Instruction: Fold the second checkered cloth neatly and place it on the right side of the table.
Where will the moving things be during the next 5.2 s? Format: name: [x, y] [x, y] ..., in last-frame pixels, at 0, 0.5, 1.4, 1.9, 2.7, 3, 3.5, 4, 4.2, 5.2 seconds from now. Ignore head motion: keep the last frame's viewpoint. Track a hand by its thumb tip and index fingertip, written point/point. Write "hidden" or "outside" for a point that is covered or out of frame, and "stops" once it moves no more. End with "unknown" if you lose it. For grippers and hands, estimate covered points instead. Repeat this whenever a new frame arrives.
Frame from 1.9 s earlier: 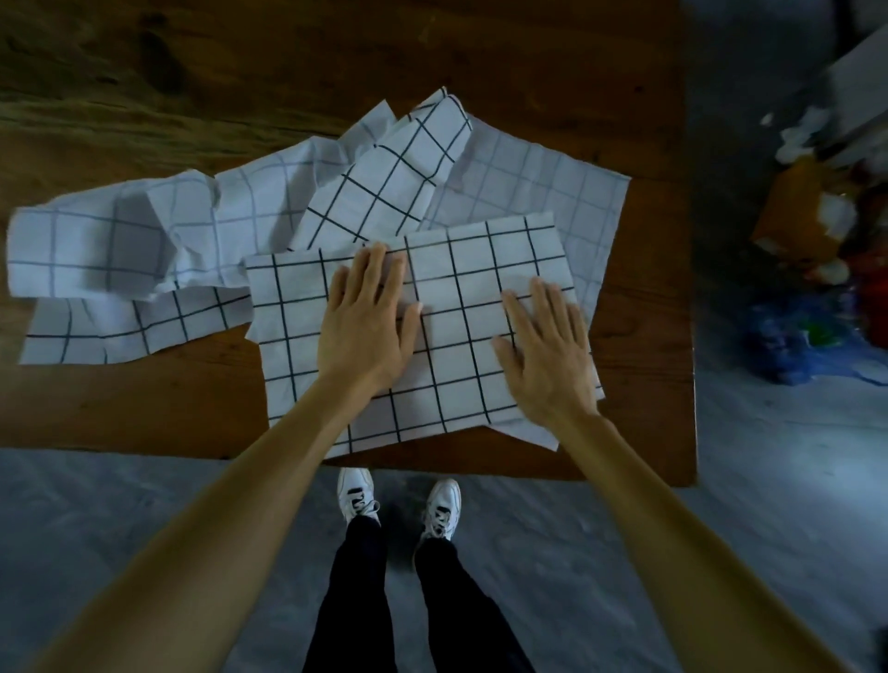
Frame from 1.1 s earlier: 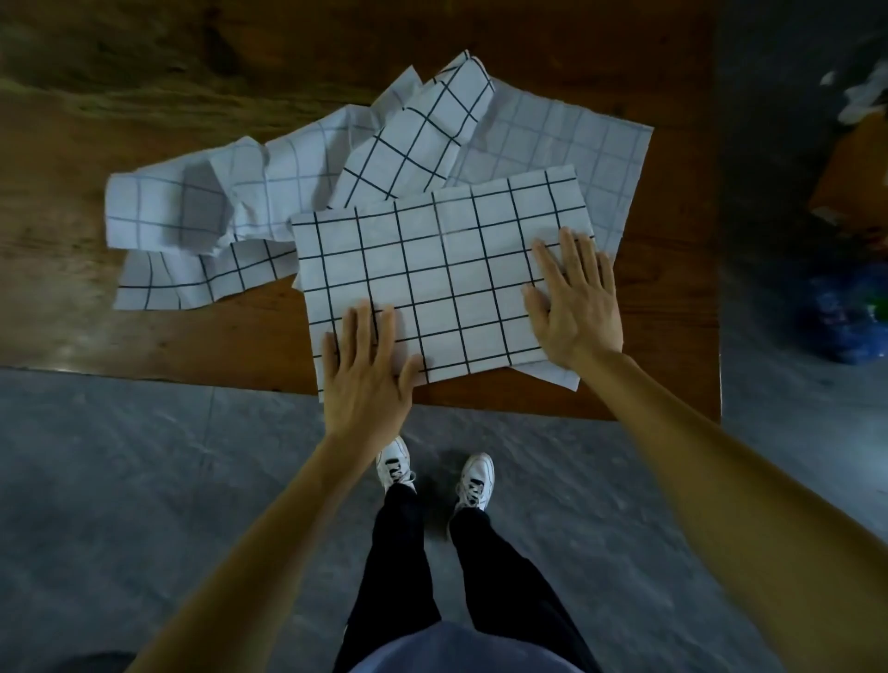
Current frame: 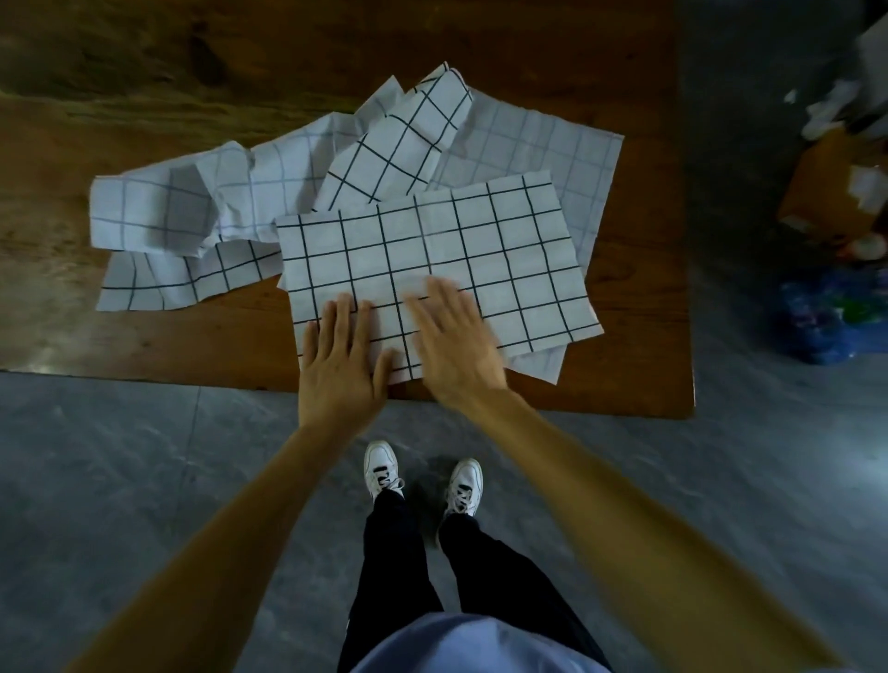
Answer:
white cloth with black grid pattern: [437, 278] [437, 278] [437, 278] [438, 281] [479, 321] [533, 302] [504, 225] [477, 106] [483, 45] [573, 20]
left hand: [393, 348]/[361, 302] [415, 353]/[388, 308] [436, 383]/[432, 369] [446, 366]/[437, 360] [521, 248]/[510, 195] [594, 152]/[584, 141] outside/[551, 9] outside outside outside
right hand: [417, 334]/[415, 288] [544, 310]/[555, 265] [489, 370]/[492, 329] [471, 364]/[467, 339] [589, 231]/[554, 204] [679, 157]/[646, 93] outside outside outside outside

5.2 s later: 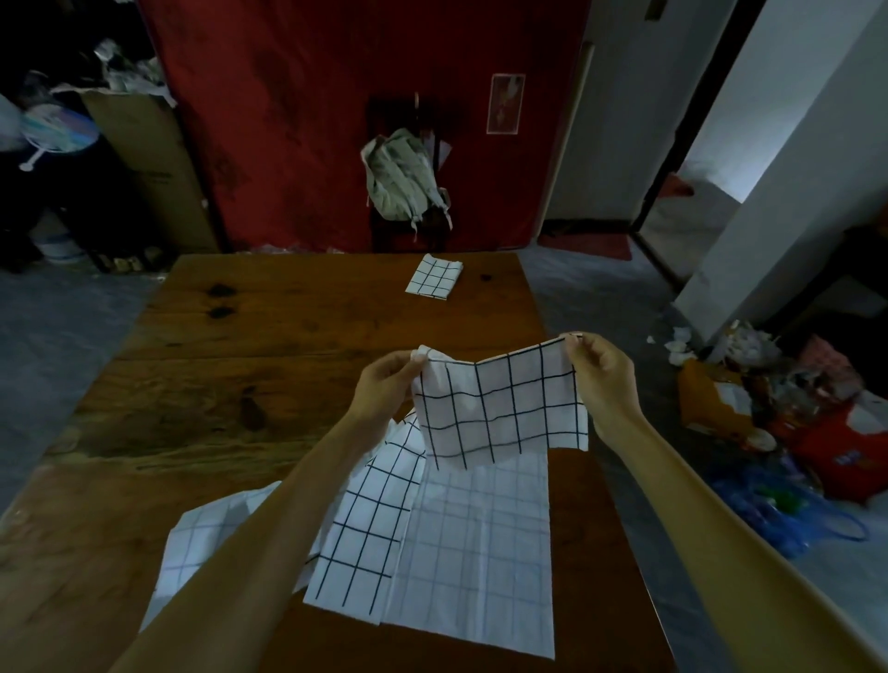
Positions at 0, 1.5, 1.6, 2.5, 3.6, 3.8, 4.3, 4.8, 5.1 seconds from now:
white cloth with black grid pattern: [499, 405] [492, 393] [498, 392] [496, 399] [486, 384] [487, 386] [487, 388] [479, 385] [495, 375]
left hand: [421, 359]/[433, 366] [395, 359]/[405, 377] [380, 351]/[391, 368] [483, 375]/[479, 359] [445, 337]/[452, 334] [447, 338]/[454, 336] [473, 339]/[479, 336] [457, 354]/[458, 369] [435, 394]/[436, 390]
right hand: [569, 340]/[556, 345] [571, 334]/[559, 337] [565, 331]/[557, 335] [508, 339]/[503, 332] [549, 343]/[558, 325] [552, 342]/[561, 324] [497, 322]/[485, 318] [485, 307]/[478, 298] [517, 293]/[511, 284]

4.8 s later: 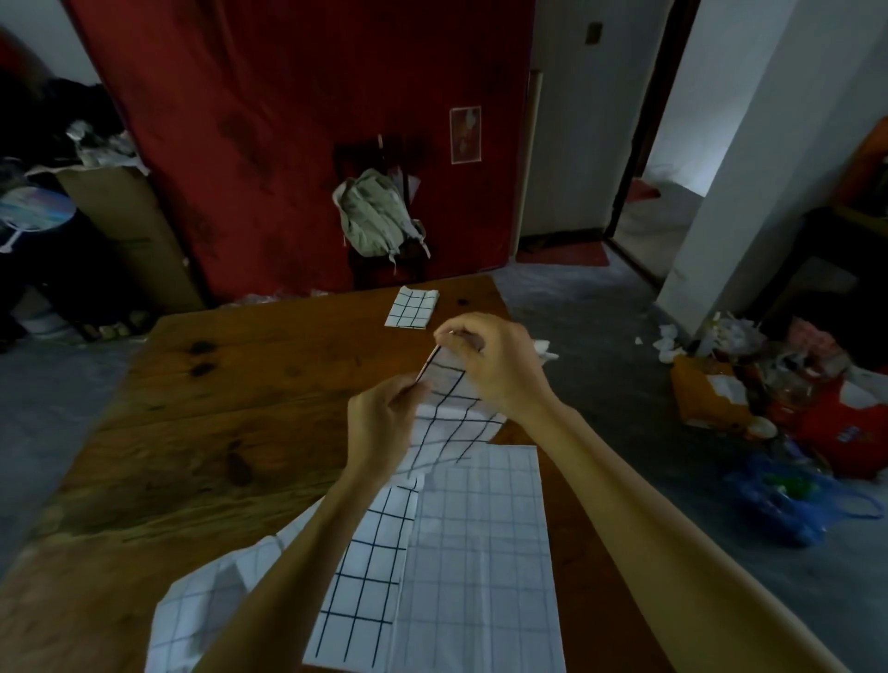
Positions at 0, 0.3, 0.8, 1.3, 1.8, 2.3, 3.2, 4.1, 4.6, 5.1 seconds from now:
white cloth with black grid pattern: [451, 413] [467, 400] [472, 414] [484, 408] [443, 425] [445, 443] [487, 444] [473, 454] [462, 418] [433, 384]
left hand: [425, 386]/[427, 400] [411, 427]/[413, 423] [451, 389]/[451, 388] [418, 438]/[418, 448] [429, 389]/[426, 401] [421, 394]/[421, 390] [441, 430]/[450, 426] [452, 442]/[444, 431] [450, 401]/[443, 392] [419, 363]/[418, 358]
right hand: [442, 337]/[436, 329] [471, 321]/[465, 312] [460, 353]/[454, 345] [487, 337]/[482, 330] [450, 371]/[455, 346] [482, 413]/[490, 424] [511, 426]/[505, 422] [484, 445]/[479, 430] [473, 400]/[470, 405] [462, 359]/[456, 356]

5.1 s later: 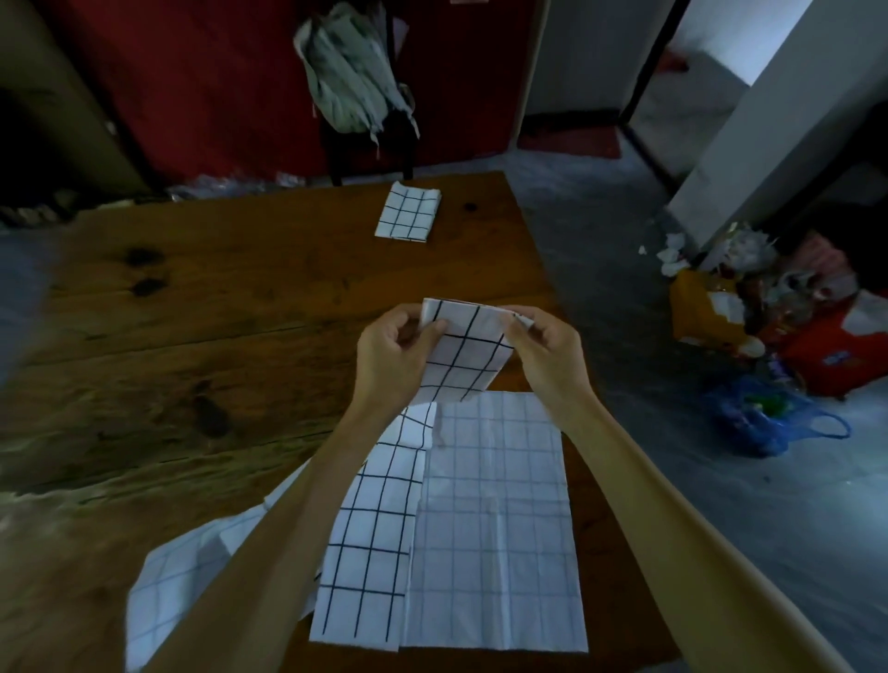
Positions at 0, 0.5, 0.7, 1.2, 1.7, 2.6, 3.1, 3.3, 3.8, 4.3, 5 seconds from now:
white cloth with black grid pattern: [462, 350] [443, 362] [437, 366] [447, 397] [433, 434] [407, 385] [433, 411] [435, 384] [442, 383] [493, 430] [770, 566]
left hand: [443, 321]/[442, 314] [406, 328]/[415, 316] [397, 322]/[403, 310] [451, 341]/[446, 312] [440, 342]/[432, 309] [384, 292]/[387, 295] [434, 326]/[443, 334] [414, 302]/[423, 303] [448, 336]/[456, 336] [469, 404]/[457, 351] [753, 520]/[749, 494]
right hand: [501, 316]/[495, 313] [487, 323]/[482, 320] [491, 322]/[483, 320] [481, 339]/[469, 344] [450, 348]/[452, 377] [486, 424]/[485, 435] [450, 363]/[442, 373] [480, 401]/[472, 409] [463, 392]/[473, 360] [521, 412]/[519, 404] [803, 535]/[806, 514]

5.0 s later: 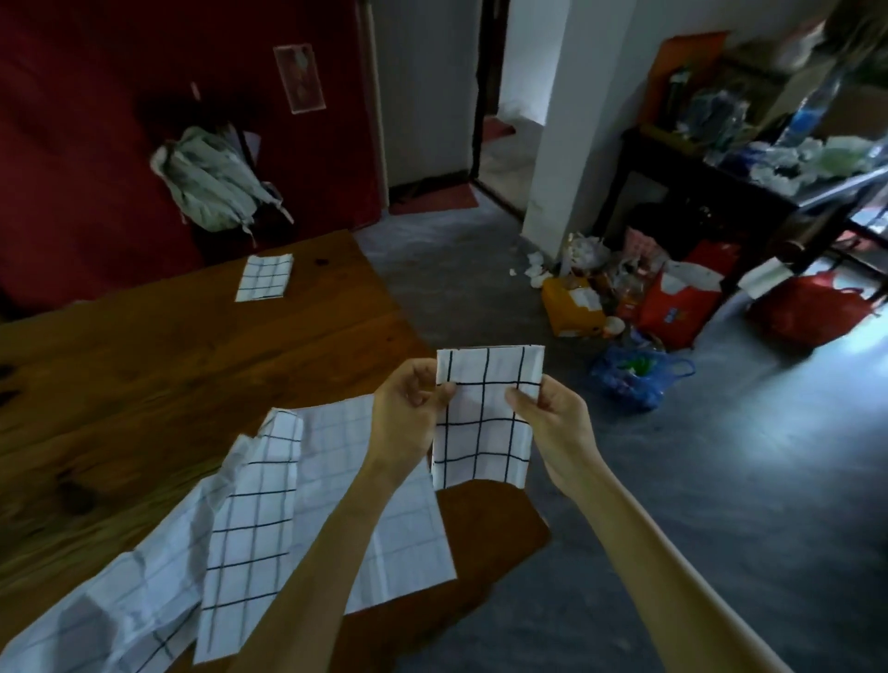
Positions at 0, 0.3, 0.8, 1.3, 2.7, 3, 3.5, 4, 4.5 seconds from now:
white cloth with black grid pattern: [484, 416] [671, 414] [715, 361] [616, 241] [360, 142] [293, 133] [198, 126] [168, 172] [179, 270]
left hand: [456, 386]/[452, 371] [682, 397]/[681, 398] [724, 334]/[718, 329] [609, 217]/[605, 212] [353, 123]/[349, 120] [286, 119]/[282, 116] [196, 126]/[192, 124] [180, 182]/[175, 189] [200, 267]/[201, 267]
right hand: [505, 392]/[503, 377] [719, 395]/[715, 380] [763, 354]/[767, 336] [644, 223]/[642, 210] [367, 118]/[359, 117] [295, 112]/[286, 104] [189, 121]/[174, 115] [148, 170]/[134, 173] [156, 272]/[151, 282]

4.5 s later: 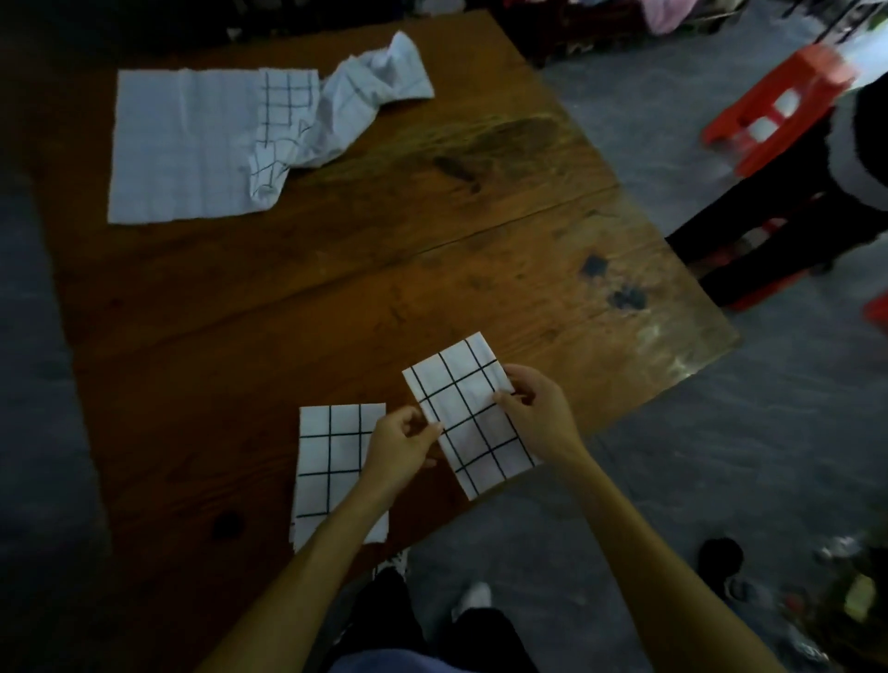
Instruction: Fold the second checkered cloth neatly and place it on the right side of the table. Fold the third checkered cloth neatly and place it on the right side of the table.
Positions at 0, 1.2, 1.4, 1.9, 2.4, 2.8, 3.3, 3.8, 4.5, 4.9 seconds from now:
white cloth with black grid pattern: [470, 412] [438, 376] stops
right hand: [496, 391]/[494, 368] outside unknown

